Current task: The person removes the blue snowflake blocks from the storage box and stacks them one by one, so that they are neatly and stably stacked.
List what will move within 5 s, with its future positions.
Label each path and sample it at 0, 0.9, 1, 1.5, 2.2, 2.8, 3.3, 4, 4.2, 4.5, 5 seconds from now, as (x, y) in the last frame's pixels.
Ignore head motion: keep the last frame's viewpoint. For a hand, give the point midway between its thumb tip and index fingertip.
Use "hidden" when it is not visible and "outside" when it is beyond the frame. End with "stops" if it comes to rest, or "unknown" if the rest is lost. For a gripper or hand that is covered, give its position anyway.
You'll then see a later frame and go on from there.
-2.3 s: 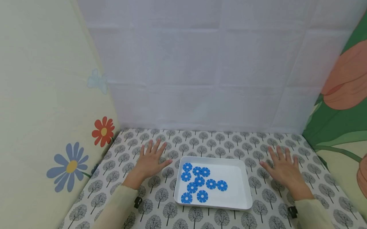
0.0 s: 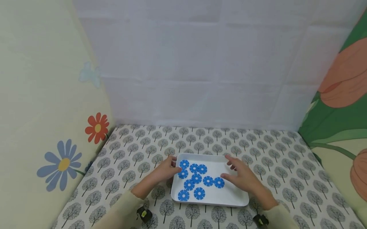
blue snowflake block: (219, 183) (219, 183) (219, 182) (219, 182) (222, 180) (235, 172) (250, 170) (259, 171) stops
right hand: (210, 164) (205, 182) (205, 182) (205, 182) (208, 180) (221, 172) (235, 168) (243, 170) (243, 170) (243, 171) (238, 167)

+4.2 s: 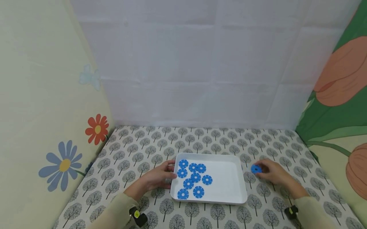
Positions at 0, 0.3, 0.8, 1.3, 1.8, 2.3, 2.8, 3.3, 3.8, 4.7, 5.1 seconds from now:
blue snowflake block: (207, 180) (207, 180) (207, 180) (207, 180) (207, 180) (207, 180) (207, 180) (207, 180) (208, 180) (218, 173) (230, 169)
right hand: (242, 169) (241, 169) (237, 166) (220, 166) (206, 170) (197, 175) (194, 180) (193, 180) (194, 180) (203, 173) (215, 168)

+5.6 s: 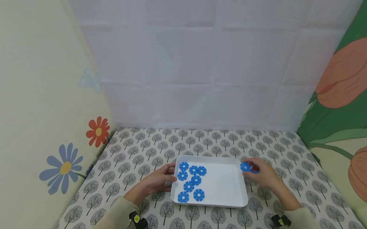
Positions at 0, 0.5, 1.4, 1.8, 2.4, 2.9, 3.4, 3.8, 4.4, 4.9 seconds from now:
blue snowflake block: (245, 167) (257, 167) (258, 172) stops
right hand: (230, 166) (242, 165) (242, 172) (242, 172) (242, 171) (231, 167) (212, 170) (200, 175) (189, 186) (186, 191)

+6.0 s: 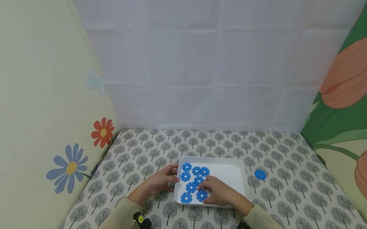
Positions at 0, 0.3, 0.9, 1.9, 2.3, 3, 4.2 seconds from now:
blue snowflake block: (202, 196) (203, 196) (204, 193) (205, 192) (214, 186) (235, 176) (262, 171)
right hand: (188, 197) (188, 197) (190, 194) (191, 192) (199, 185) (221, 175) (246, 171)

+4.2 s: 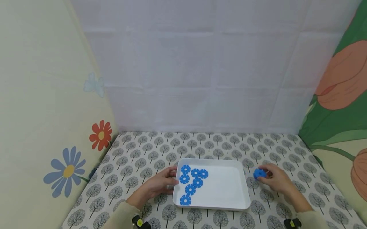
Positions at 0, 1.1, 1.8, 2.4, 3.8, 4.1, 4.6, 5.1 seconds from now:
right hand: (245, 172) (245, 174) (244, 175) (242, 170) (195, 173) (193, 175) (191, 175) (190, 173)

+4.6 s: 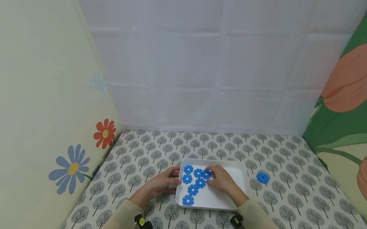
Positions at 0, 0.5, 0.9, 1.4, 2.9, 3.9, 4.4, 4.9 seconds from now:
blue snowflake block: (206, 174) (206, 174) (206, 174) (207, 174) (211, 171) (231, 168) (252, 167) (264, 174)
right hand: (194, 175) (193, 173) (192, 173) (193, 174) (197, 171) (218, 166) (238, 166) (249, 172)

